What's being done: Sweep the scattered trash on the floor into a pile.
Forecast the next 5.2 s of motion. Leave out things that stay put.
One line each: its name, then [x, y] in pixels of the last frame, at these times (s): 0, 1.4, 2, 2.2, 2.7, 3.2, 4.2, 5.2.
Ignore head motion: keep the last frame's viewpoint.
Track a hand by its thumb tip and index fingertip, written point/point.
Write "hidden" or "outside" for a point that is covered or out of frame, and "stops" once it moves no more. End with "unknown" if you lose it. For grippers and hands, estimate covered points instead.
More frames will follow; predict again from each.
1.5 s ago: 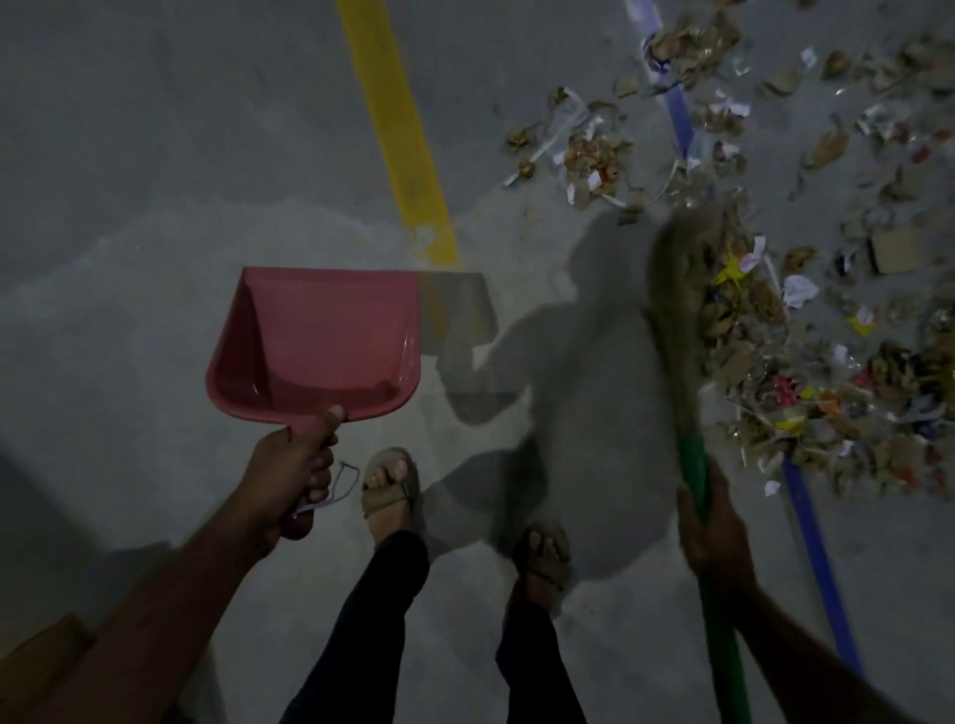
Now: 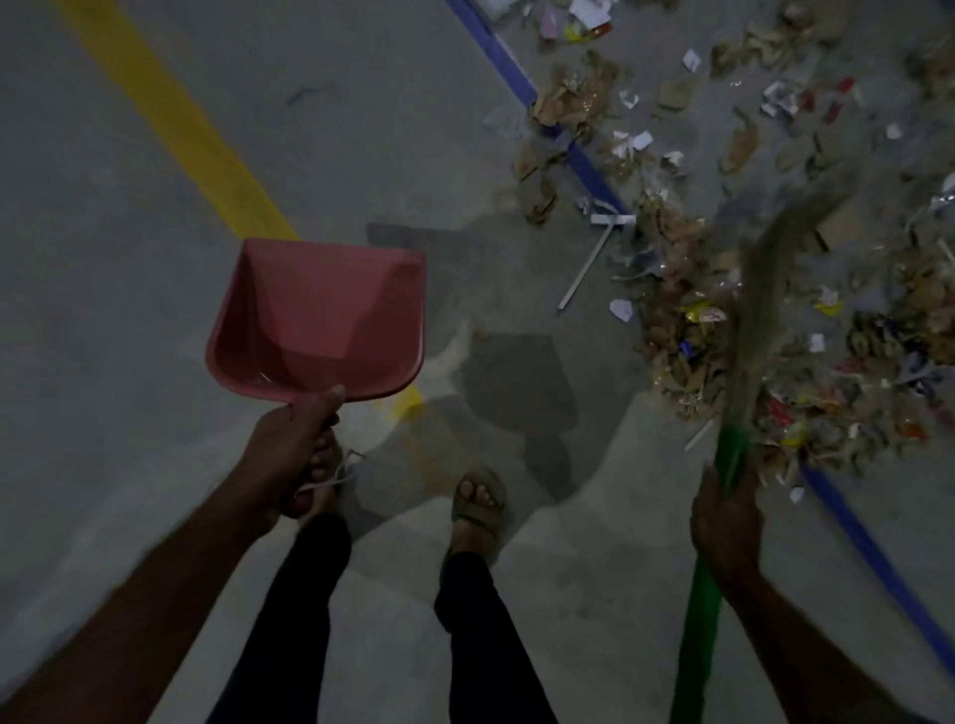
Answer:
red plastic dustpan: [321, 328] [127, 165] [337, 25] outside outside outside outside outside
grass broom with green handle: [731, 448] [311, 312] [625, 284] [730, 269] [445, 131] [400, 8] outside outside
cardboard and paper scraps: [776, 284] [666, 169] [768, 185] [805, 203] [798, 204] [798, 204] outside outside
clear plastic bag: hidden outside outside outside outside outside outside [746, 186]
purple paper scrap: [551, 21] [551, 21] [551, 21] [551, 21] [551, 21] [551, 21] hidden [752, 251]
left hand: [344, 388]/[334, 419] [140, 233]/[123, 266] [333, 85]/[302, 99] [372, 39]/[347, 60] outside outside outside outside
right hand: [713, 465]/[749, 451] [312, 339]/[330, 305] [605, 285]/[624, 290] [711, 269]/[740, 278] [427, 150]/[456, 145] [388, 26]/[417, 15] outside/[536, 3] outside

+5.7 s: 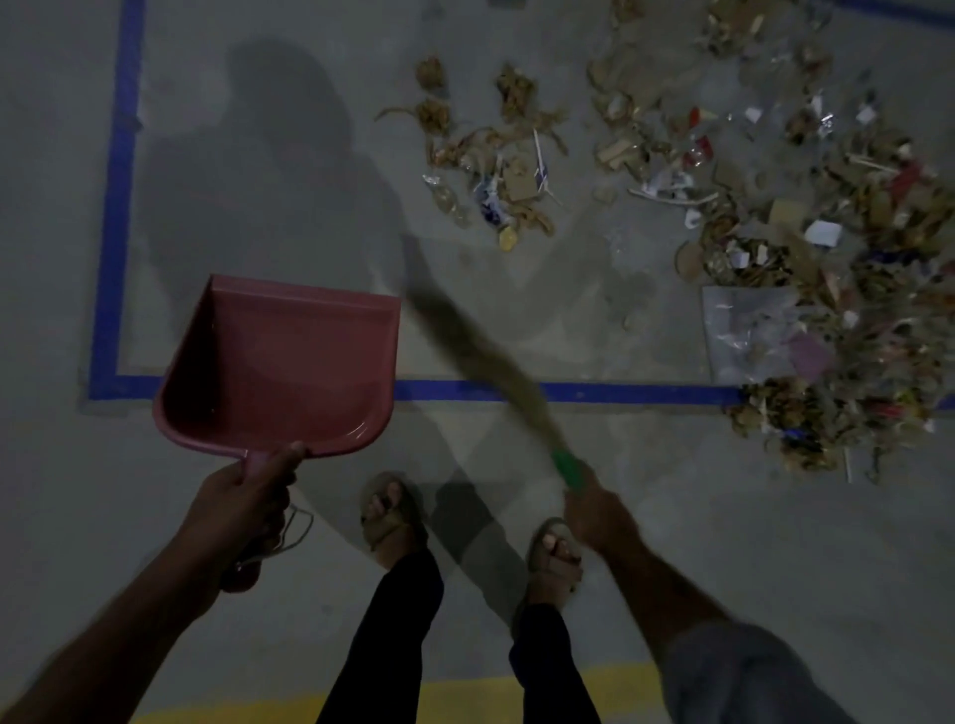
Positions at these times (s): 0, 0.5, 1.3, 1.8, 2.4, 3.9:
red plastic dustpan: [284, 373] [179, 336] [345, 249] [463, 114] [414, 121] outside
grass broom with green handle: [566, 466] [640, 403] [609, 299] [674, 287] [709, 310] [615, 125]
cardboard and paper scraps: [813, 254] [748, 232] [763, 194] [888, 125] [822, 111] outside
left hand: [299, 444]/[291, 474] [223, 399]/[222, 432] [367, 307]/[360, 334] [476, 177]/[469, 203] [427, 165]/[419, 192] outside
right hand: [569, 493]/[581, 459] [636, 439]/[660, 407] [599, 305]/[608, 298] [669, 315]/[689, 295] [694, 338]/[720, 324] [595, 149]/[627, 134]

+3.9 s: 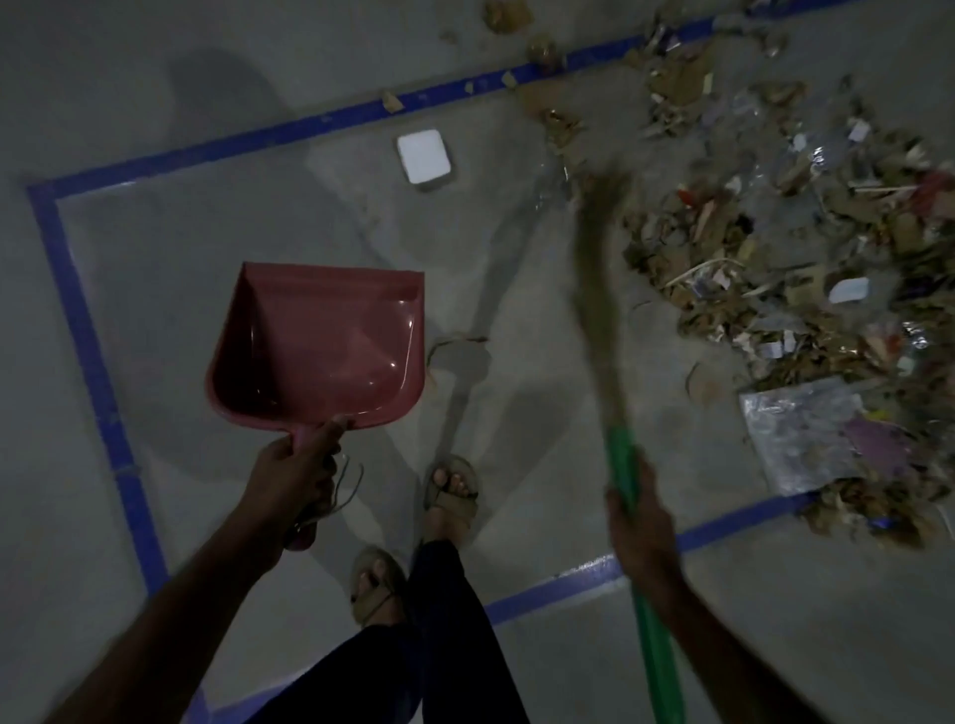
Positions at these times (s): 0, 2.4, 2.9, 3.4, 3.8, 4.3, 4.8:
red plastic dustpan: [321, 352] outside outside outside outside outside outside
grass broom with green handle: [619, 445] [608, 231] [424, 155] [554, 72] outside [419, 4] [557, 10]
cardboard and paper scraps: [806, 276] [810, 62] [765, 48] outside outside outside outside
white square foam piece: [424, 157] [892, 66] [828, 124] stops
left hand: [342, 420]/[336, 449] [297, 39]/[271, 47] outside outside outside outside outside
right hand: [609, 491]/[635, 452] [576, 259]/[626, 242] [412, 178]/[440, 150] [513, 108]/[550, 57] [280, 13]/outside unknown

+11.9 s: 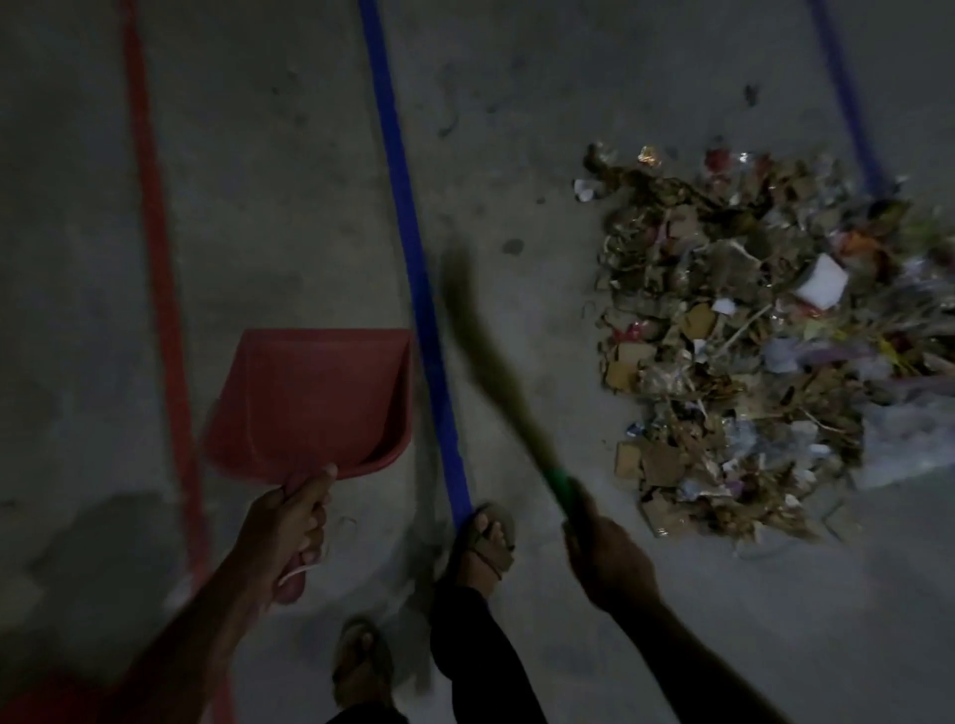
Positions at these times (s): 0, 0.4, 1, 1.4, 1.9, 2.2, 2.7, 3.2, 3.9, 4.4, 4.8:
red plastic dustpan: [313, 409] [379, 344] [274, 212] [241, 165] [327, 85] [399, 55] [534, 49] [410, 50] outside [597, 24] [646, 50]
grass broom with green handle: [558, 481] [520, 441] [462, 379] [488, 275] [520, 287] [480, 249] [684, 251] [515, 181] [583, 223] [579, 313] [724, 327]
cardboard and paper scraps: [754, 343] [743, 321] [733, 300] [733, 300] [731, 247] [762, 210] [840, 156] [761, 139] [750, 198] [825, 228] [849, 240]
white square foam piece: [822, 282] [822, 282] [822, 282] [822, 282] [822, 282] [822, 282] [822, 282] [822, 282] [822, 282] [822, 282] [842, 260]
left hand: [329, 475]/[319, 498] [384, 410]/[374, 432] [265, 280]/[249, 298] [222, 226]/[215, 236] [325, 136]/[305, 147] [383, 103]/[360, 101] [511, 88]/[491, 87] [389, 94]/[373, 87] [365, 18]/[341, 4] [558, 53]/[537, 45] [606, 74]/[588, 72]

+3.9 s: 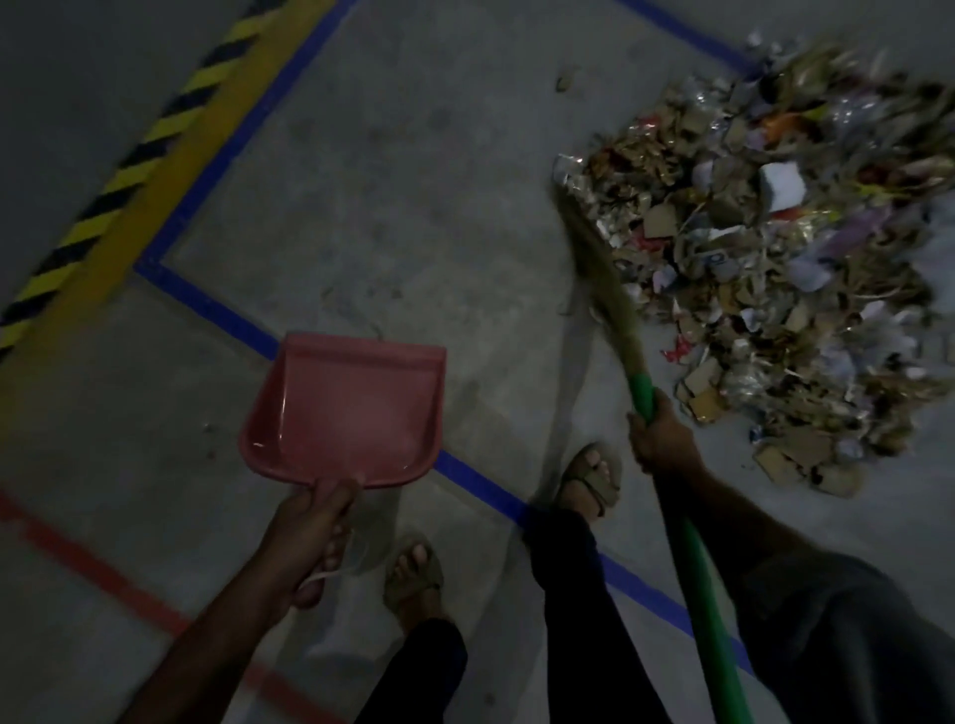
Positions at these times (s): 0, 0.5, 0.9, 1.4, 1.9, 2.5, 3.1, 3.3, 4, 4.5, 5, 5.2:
red plastic dustpan: [348, 417] [554, 281] [600, 248] [552, 97] [471, 53] [585, 37] outside outside outside outside [781, 139] [773, 159]
grass broom with green handle: [642, 394] [718, 477] [830, 370] [792, 362] [592, 256] [799, 275] [625, 136] [599, 130] [684, 214] [715, 273] [655, 384] [683, 348]
cardboard and paper scraps: [768, 261] [845, 227] [861, 210] [863, 152] [840, 124] [880, 134] [834, 162] [834, 162] [892, 64] outside [914, 163] [905, 182]
white square foam piece: [782, 187] [782, 187] [802, 173] [835, 115] [835, 115] [825, 144] [806, 179] stops
left hand: [359, 478]/[341, 506] [550, 341]/[533, 359] [590, 303]/[578, 321] [533, 158]/[515, 163] [446, 107]/[425, 114] [559, 88]/[543, 92] [524, 1]/[508, 4] outside outside [686, 11]/outside [732, 148]/[705, 143] [727, 168]/[703, 161]
right hand: [630, 411]/[655, 389] [730, 502]/[732, 464] [825, 388]/[851, 370] [773, 391]/[812, 372] [583, 273]/[608, 259] [785, 291]/[816, 286] [619, 153]/[640, 141] [593, 138]/[613, 133] [664, 226]/[705, 225] [673, 272]/[728, 287] [638, 372]/[662, 398] [659, 340]/[692, 363]

